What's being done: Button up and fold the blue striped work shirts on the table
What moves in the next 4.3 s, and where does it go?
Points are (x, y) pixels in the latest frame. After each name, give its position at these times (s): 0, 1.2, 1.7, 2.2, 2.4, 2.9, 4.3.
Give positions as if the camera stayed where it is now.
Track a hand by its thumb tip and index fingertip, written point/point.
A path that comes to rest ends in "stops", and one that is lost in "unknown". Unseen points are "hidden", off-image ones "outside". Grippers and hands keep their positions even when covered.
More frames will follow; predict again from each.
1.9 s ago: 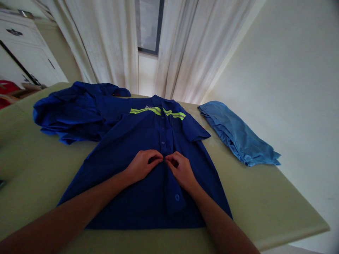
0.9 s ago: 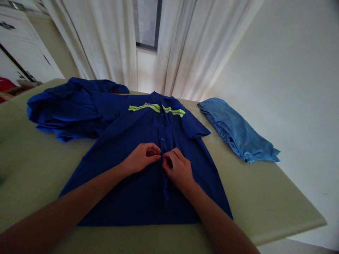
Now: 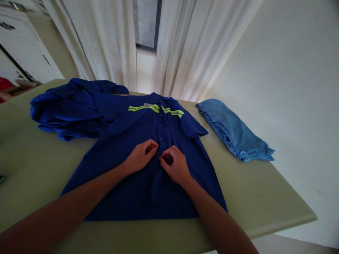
blue work shirt with reflective stripe: (156, 157) (152, 172) (149, 158) (149, 160) (152, 160) (160, 160) (165, 150)
left hand: (157, 149)/(158, 149) (147, 214)/(148, 196) unknown
right hand: (162, 158)/(162, 157) (172, 160)/(167, 149) (155, 131)/(160, 120) (168, 116)/(170, 111) (194, 126)/(203, 126) (224, 110)/(225, 109) (179, 107)/(183, 104)

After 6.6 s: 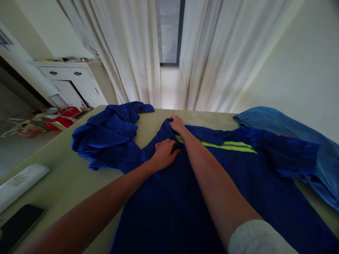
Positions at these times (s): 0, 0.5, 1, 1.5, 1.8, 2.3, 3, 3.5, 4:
blue work shirt with reflective stripe: (217, 190) (219, 190) (220, 190) (218, 188) (217, 189) (202, 200) (200, 202) (199, 205) (201, 207)
left hand: (179, 149)/(178, 145) (165, 163)/(164, 147) (178, 148)/(178, 143) (183, 150)/(181, 140) (182, 152)/(181, 145) (178, 152)/(177, 141) (177, 151)/(175, 141) (176, 151)/(174, 141) (176, 151)/(177, 142)
right hand: (167, 122)/(168, 121) (167, 123)/(167, 121) (169, 121)/(168, 122) (175, 116)/(173, 114) (160, 130)/(165, 122) (262, 134)/(292, 120) (293, 145)/(298, 145) (255, 175)/(241, 161) (263, 183)/(258, 164)

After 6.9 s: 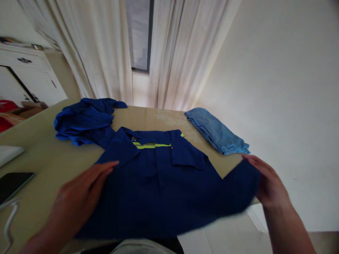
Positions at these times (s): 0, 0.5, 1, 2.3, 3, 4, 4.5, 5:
blue work shirt with reflective stripe: (162, 185) (151, 158) (149, 157) (154, 171) (152, 168) (151, 167) (148, 166) (173, 187)
left hand: (105, 164)/(115, 152) (125, 131)/(122, 126) (123, 128)/(124, 122) (114, 145)/(108, 145) (109, 145)/(105, 151) (125, 150)/(127, 140) (131, 143)/(128, 134) (146, 139)/(145, 137)
right hand: (247, 160)/(241, 158) (185, 134)/(187, 129) (177, 131)/(175, 126) (199, 144)/(198, 148) (147, 153)/(149, 138) (187, 155)/(191, 146) (171, 146)/(170, 135) (204, 168)/(203, 165)

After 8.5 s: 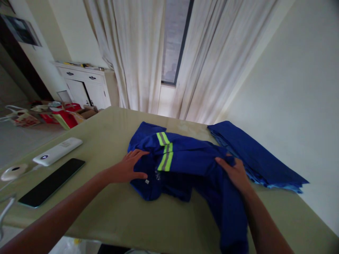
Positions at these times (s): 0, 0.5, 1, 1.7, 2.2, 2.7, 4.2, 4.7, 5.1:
blue work shirt with reflective stripe: (188, 164) (191, 170) (182, 177) (181, 180) (176, 187) (162, 187) stops
left hand: (149, 174)/(151, 156) (156, 190)/(159, 185) (137, 171)/(144, 165) (150, 146)/(156, 136) (164, 162)/(160, 151) (128, 139)/(123, 138) (117, 140)/(118, 137) (116, 140)/(118, 137) (120, 137)/(118, 134)
right hand: (213, 156)/(213, 160) (188, 197)/(185, 176) outside/(167, 230) (190, 249)/(193, 220) (198, 210)/(198, 191) (185, 243)/(193, 210) unknown

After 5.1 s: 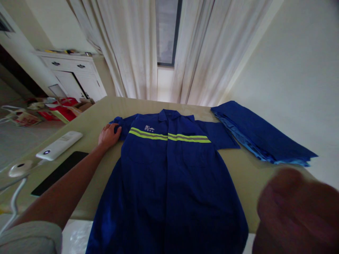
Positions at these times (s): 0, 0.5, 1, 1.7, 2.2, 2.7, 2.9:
blue work shirt with reflective stripe: (167, 173) (167, 164) (168, 153) (167, 157) (165, 166) stops
left hand: (120, 128)/(117, 125) (114, 125)/(111, 119) (148, 120)/(145, 116) (153, 129)/(151, 122) (155, 163)/(156, 147) (152, 208)/(159, 183) (149, 202)/(154, 179)

